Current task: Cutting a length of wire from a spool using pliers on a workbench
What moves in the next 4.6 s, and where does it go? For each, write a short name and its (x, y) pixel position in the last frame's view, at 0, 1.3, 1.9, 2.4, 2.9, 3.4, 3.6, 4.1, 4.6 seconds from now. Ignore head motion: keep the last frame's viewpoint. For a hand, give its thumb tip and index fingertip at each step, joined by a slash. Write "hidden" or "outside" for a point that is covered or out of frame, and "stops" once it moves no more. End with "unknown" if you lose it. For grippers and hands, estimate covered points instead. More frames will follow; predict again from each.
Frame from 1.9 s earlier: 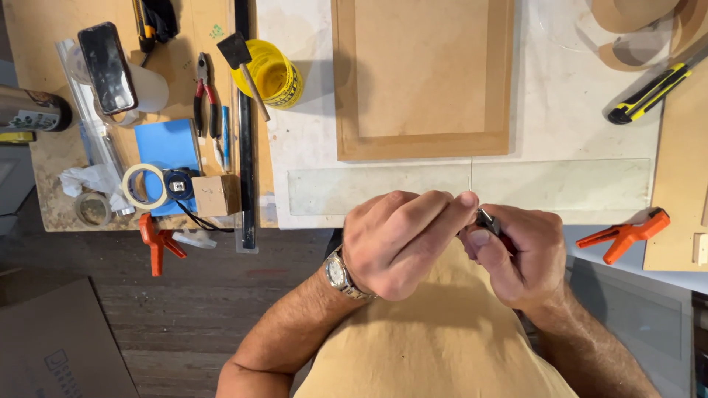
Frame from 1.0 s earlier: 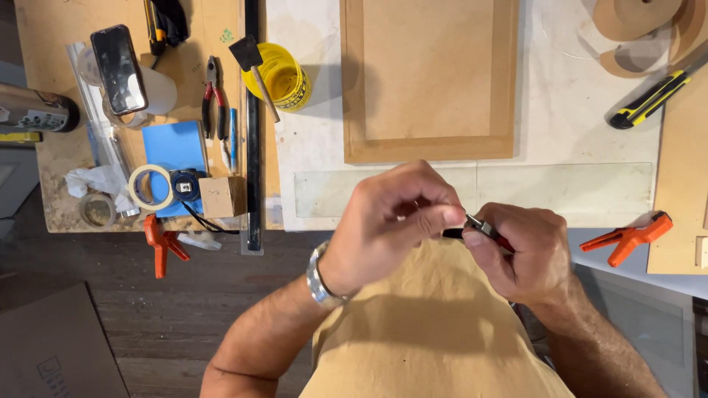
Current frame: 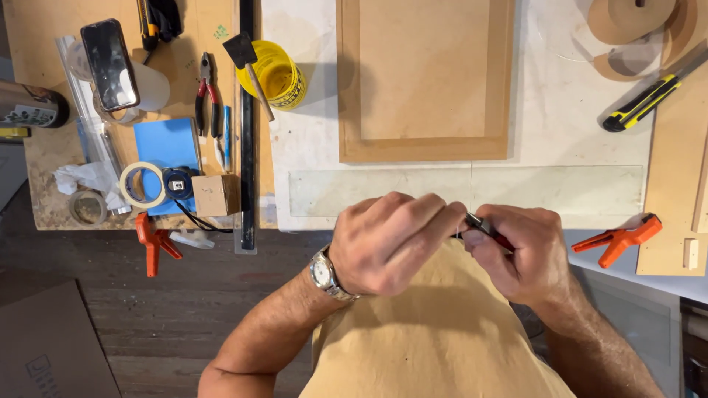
small red-handled cutting pliers: (489, 229) (486, 216) (485, 210) (487, 211) (485, 203) (483, 201) (482, 191) (480, 219) (604, 170)
length of thin silver wire: hidden (461, 202) (462, 191) (456, 199) (460, 183) (429, 185) (418, 191) (317, 184) (322, 167)
left hand: (450, 220)/(454, 205) (453, 201)/(446, 187) (453, 182)/(449, 162) (448, 202)/(438, 169) (458, 182)/(441, 159) (451, 181)/(442, 172) (447, 180)/(436, 174) (451, 201)/(446, 220) (450, 187)/(437, 204)
right hand: (472, 228)/(485, 248) (469, 216)/(484, 241) (471, 209)/(473, 237) (469, 210)/(480, 236) (468, 204)/(472, 233) (469, 199)/(472, 228) (472, 191)/(447, 193) (469, 231)/(437, 221) (568, 166)/(565, 169)

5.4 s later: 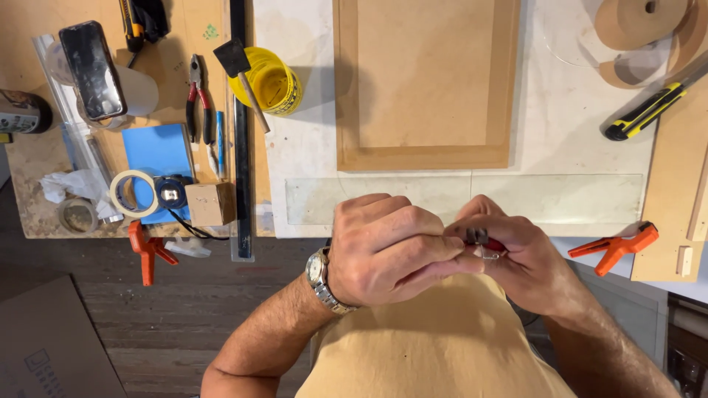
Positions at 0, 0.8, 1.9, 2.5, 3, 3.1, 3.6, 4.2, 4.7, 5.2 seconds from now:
small red-handled cutting pliers: (482, 242) (478, 259) (479, 276) (413, 234) (297, 177) (282, 183) (274, 179) stops
large red and black pliers: (198, 96) (198, 96) (198, 96) (198, 96) (198, 96) (198, 96) (203, 99) (310, 204) (432, 218) (390, 262)
length of thin silver wire: (491, 255) (425, 244) (426, 261) (239, 339) (134, 383) (117, 391) (166, 348) (241, 283) (320, 275) (241, 320)
left hand: (479, 269)/(454, 246) (470, 265)/(439, 252) (474, 286)/(464, 259) (334, 318)/(329, 321) (191, 344)/(205, 354) (189, 348)/(201, 366) (168, 379)/(185, 360) (233, 293)/(233, 284) (308, 279)/(301, 281) (327, 324)/(324, 328)
right hand: (461, 250)/(447, 245) (467, 272)/(442, 257) (460, 282)/(470, 280) (411, 244)/(411, 236) (309, 183)/(300, 174) (288, 192)/(280, 175) (212, 113)/(220, 118) (342, 211)/(300, 221) (409, 229)/(403, 223) (380, 241)/(365, 221)

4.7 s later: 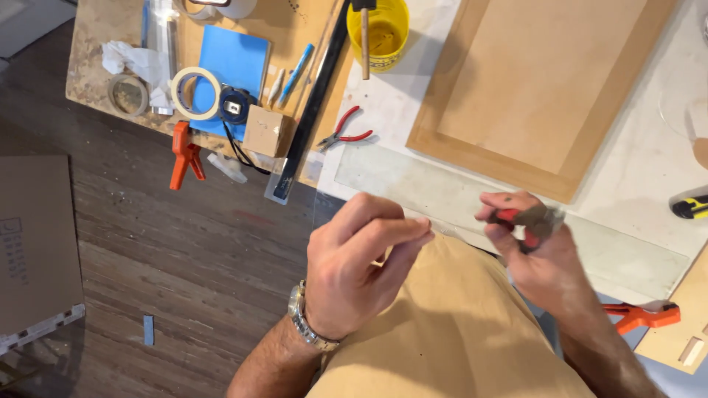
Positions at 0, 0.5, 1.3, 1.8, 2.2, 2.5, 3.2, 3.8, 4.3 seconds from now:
large red and black pliers: (529, 221) (483, 248) (468, 245) (463, 253) (463, 258) (468, 260) (549, 228) (551, 233) (530, 198)
length of thin silver wire: (442, 231) (321, 248) (340, 231) (327, 246) (318, 242) (325, 249) (310, 246) (329, 231) (316, 232)
left hand: (423, 231)/(422, 229) (445, 280)/(444, 283) (429, 277)/(428, 273) (418, 285)/(420, 281) (423, 286)/(418, 291) (427, 286)/(420, 295) (439, 269)/(433, 279) (416, 250)/(418, 241) (412, 250)/(409, 251)
right hand: (492, 224)/(485, 217) (468, 225)/(469, 199) (458, 221)/(451, 199) (455, 225)/(449, 208) (453, 232)/(449, 216) (456, 230)/(460, 224) (495, 253)/(494, 241) (459, 238)/(496, 217) (499, 197)/(490, 194)

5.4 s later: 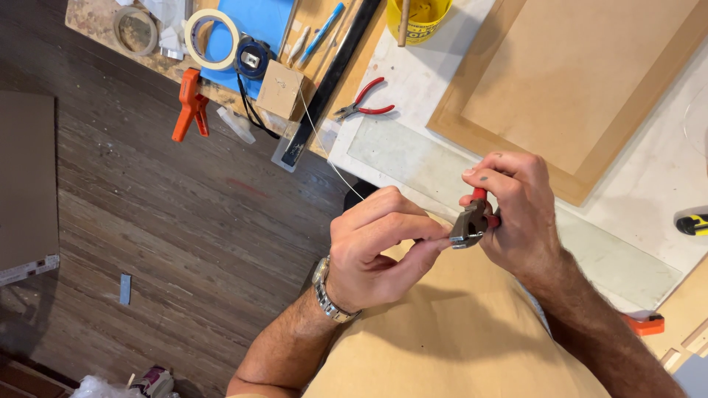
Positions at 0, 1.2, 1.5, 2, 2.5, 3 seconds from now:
large red and black pliers: (477, 214) (490, 196) (524, 211) (524, 220) (521, 220) (533, 228)
length of thin silver wire: (354, 190) (356, 180) (374, 177) (378, 184) (488, 195) (516, 196)
left hand: (448, 234)/(443, 235) (456, 208)/(458, 210) (468, 198)/(473, 198) (483, 199)/(491, 200) (490, 187)/(492, 188) (558, 199)/(538, 203)
right hand: (485, 189)/(472, 177) (471, 190)/(482, 158) (505, 206)/(504, 179) (506, 213)/(508, 197) (514, 218)/(520, 210) (530, 230)/(534, 220)

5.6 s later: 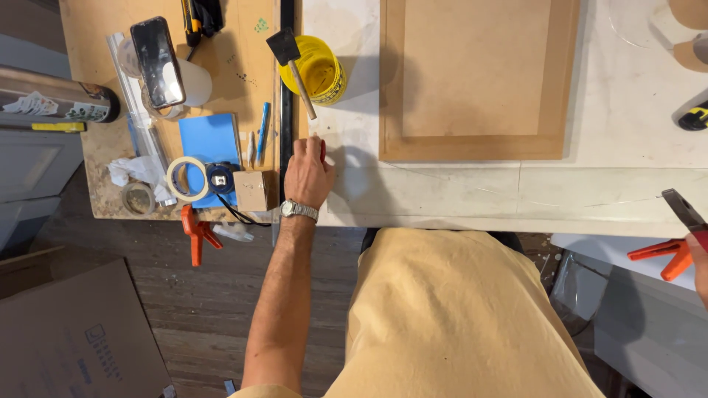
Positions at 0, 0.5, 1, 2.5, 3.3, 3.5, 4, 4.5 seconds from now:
small red-handled cutting pliers: (323, 153) (324, 154) hidden (332, 160) (322, 170) (317, 172) (464, 191) (538, 212)
large red and black pliers: hidden (675, 224) (668, 217) (657, 224) (671, 201) (675, 195) outside outside
length of thin silver wire: hidden (545, 204) (540, 198) (523, 204) (557, 193) (566, 190) (589, 182) (614, 205)
left hand: (323, 166)/(318, 143) (313, 158)/(314, 143) (310, 166)/(315, 158) (323, 172)/(326, 176) (325, 179)/(319, 186) (326, 179)/(320, 190) (462, 204)/(439, 210) (502, 226)/(491, 227)

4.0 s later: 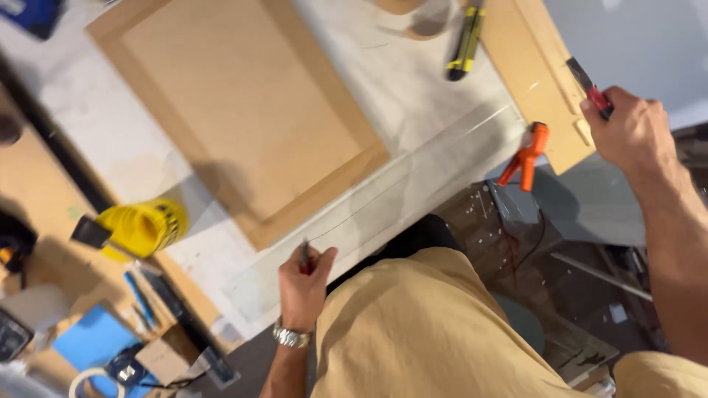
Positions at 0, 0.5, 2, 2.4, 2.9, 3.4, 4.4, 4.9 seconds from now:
small red-handled cutting pliers: (306, 259) (365, 241) (517, 121) (529, 108) (445, 181) (359, 277) (472, 159) (540, 89)
large red and black pliers: (594, 94) (592, 101) hidden hidden (539, 122) (568, 107) hidden hidden
length of thin silver wire: (426, 155) (458, 156) (459, 208) (465, 192) (473, 156) (483, 150) (475, 179) (483, 168)
left hand: (332, 251)/(315, 271) (382, 239)/(369, 251) (503, 124)/(510, 118) (519, 117)/(520, 105) (434, 184)/(443, 182) (354, 282)/(354, 282) (457, 165)/(468, 150) (516, 89)/(527, 88)
right hand: (585, 103)/(597, 111) (593, 100)/(604, 108) (495, 183)/(488, 185) (494, 177)/(490, 180) (533, 122)/(533, 136) (564, 110)/(565, 113) (500, 136)/(500, 144) (504, 150)/(499, 156)

